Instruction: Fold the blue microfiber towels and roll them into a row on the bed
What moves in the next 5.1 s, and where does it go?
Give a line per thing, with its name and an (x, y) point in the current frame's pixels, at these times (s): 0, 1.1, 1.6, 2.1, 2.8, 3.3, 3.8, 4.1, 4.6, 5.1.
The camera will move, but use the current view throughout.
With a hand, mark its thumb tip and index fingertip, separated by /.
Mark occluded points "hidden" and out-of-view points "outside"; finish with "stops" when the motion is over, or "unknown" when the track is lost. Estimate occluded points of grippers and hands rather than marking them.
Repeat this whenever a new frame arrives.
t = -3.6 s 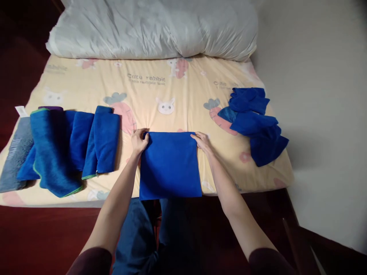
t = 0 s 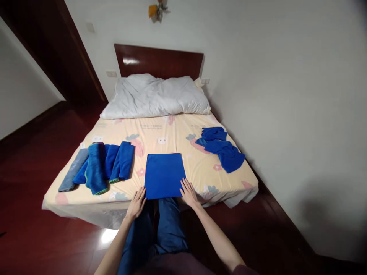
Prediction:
left hand: (146, 198)/(147, 188) (148, 202)/(156, 193) (146, 197)/(151, 191) (143, 195)/(149, 190) (146, 188)/(147, 187) (145, 188)/(146, 190) (145, 187)/(145, 189) (146, 185)/(146, 186) (143, 205)/(148, 195) (148, 193)/(149, 184)
right hand: (182, 189)/(181, 180) (186, 197)/(180, 191) (184, 194)/(179, 189) (188, 192)/(182, 187) (186, 188)/(184, 185) (185, 187)/(189, 191) (184, 184)/(189, 191) (184, 182)/(186, 186) (189, 202)/(185, 193) (183, 192)/(180, 183)

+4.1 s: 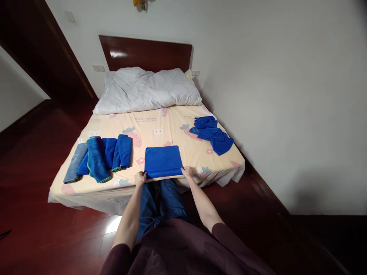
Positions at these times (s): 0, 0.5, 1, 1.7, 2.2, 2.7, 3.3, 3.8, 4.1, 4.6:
left hand: (146, 172)/(146, 173) (145, 188)/(148, 179) (148, 179)/(148, 171) (144, 180)/(148, 177) (141, 179)/(145, 176) (142, 175)/(143, 177) (138, 184)/(138, 179) (147, 180)/(151, 171) (146, 177)/(151, 169) (143, 180)/(149, 174)
right hand: (181, 166)/(182, 169) (185, 181)/(182, 174) (180, 174)/(176, 168) (180, 176)/(175, 173) (185, 176)/(180, 172) (182, 170)/(184, 175) (189, 172)/(187, 170) (178, 176)/(174, 168) (179, 173)/(174, 167) (181, 175)/(176, 171)

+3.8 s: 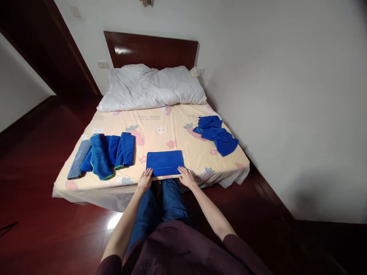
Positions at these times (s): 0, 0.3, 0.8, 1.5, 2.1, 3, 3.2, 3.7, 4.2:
left hand: (149, 179)/(154, 170) (148, 176)/(154, 168) (145, 179)/(152, 172) (147, 172)/(145, 175) (147, 173)/(146, 176) (149, 174)/(154, 167) (146, 178)/(152, 170) (147, 170)/(146, 167) (146, 166)/(146, 165)
right hand: (181, 175)/(177, 168) (182, 172)/(177, 167) (184, 175)/(179, 170) (183, 169)/(185, 174) (183, 168)/(185, 171) (184, 170)/(178, 164) (185, 172)/(179, 167) (183, 167)/(182, 166) (183, 165)/(183, 166)

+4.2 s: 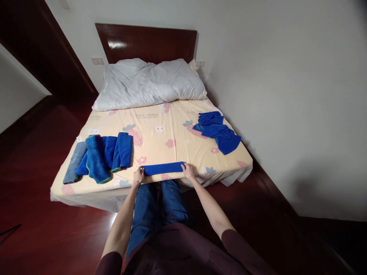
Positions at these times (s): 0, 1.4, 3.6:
blue microfiber towel: (163, 168) hidden (119, 161)

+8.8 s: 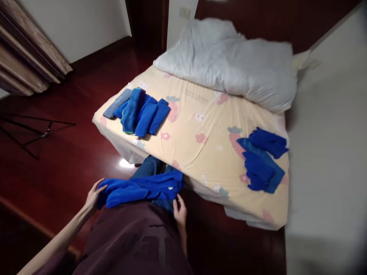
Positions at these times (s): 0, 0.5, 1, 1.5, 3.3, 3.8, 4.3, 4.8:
blue microfiber towel: (140, 191) (131, 191) (118, 194) (137, 195) (128, 194) (136, 188) (168, 176) (211, 137)
left hand: (107, 182)/(103, 178) (83, 183)/(85, 179) (68, 186)/(67, 186) (139, 203)/(142, 198) (68, 164)/(66, 160) unknown
right hand: (173, 202)/(174, 195) (157, 197)/(156, 189) (155, 196)/(153, 194) (152, 196)/(155, 210) (192, 241)/(193, 244) (214, 241)/(210, 239) (281, 252)/(274, 241) (317, 166)/(314, 169)

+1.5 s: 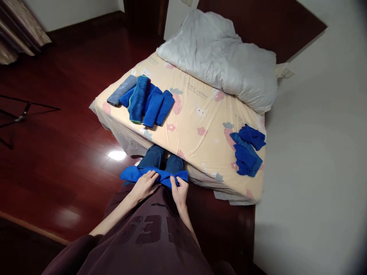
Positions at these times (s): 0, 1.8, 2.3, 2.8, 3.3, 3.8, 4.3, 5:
blue microfiber towel: (156, 176) (150, 176) (150, 172) (181, 161) (223, 127) (209, 134) (198, 145) (190, 141)
crumpled blue microfiber towel: (245, 159) (245, 159) (245, 159) (245, 159) (245, 159) (245, 159) (245, 159) (249, 152)
left hand: (158, 183)/(159, 180) (94, 146)/(93, 141) unknown
right hand: (173, 176)/(175, 188) (201, 212)/(201, 215) (218, 210)/(215, 210) (270, 209)/(263, 204) (295, 151)/(292, 154) (244, 167)/(242, 165) (232, 180)/(229, 175) (237, 158)/(238, 151)

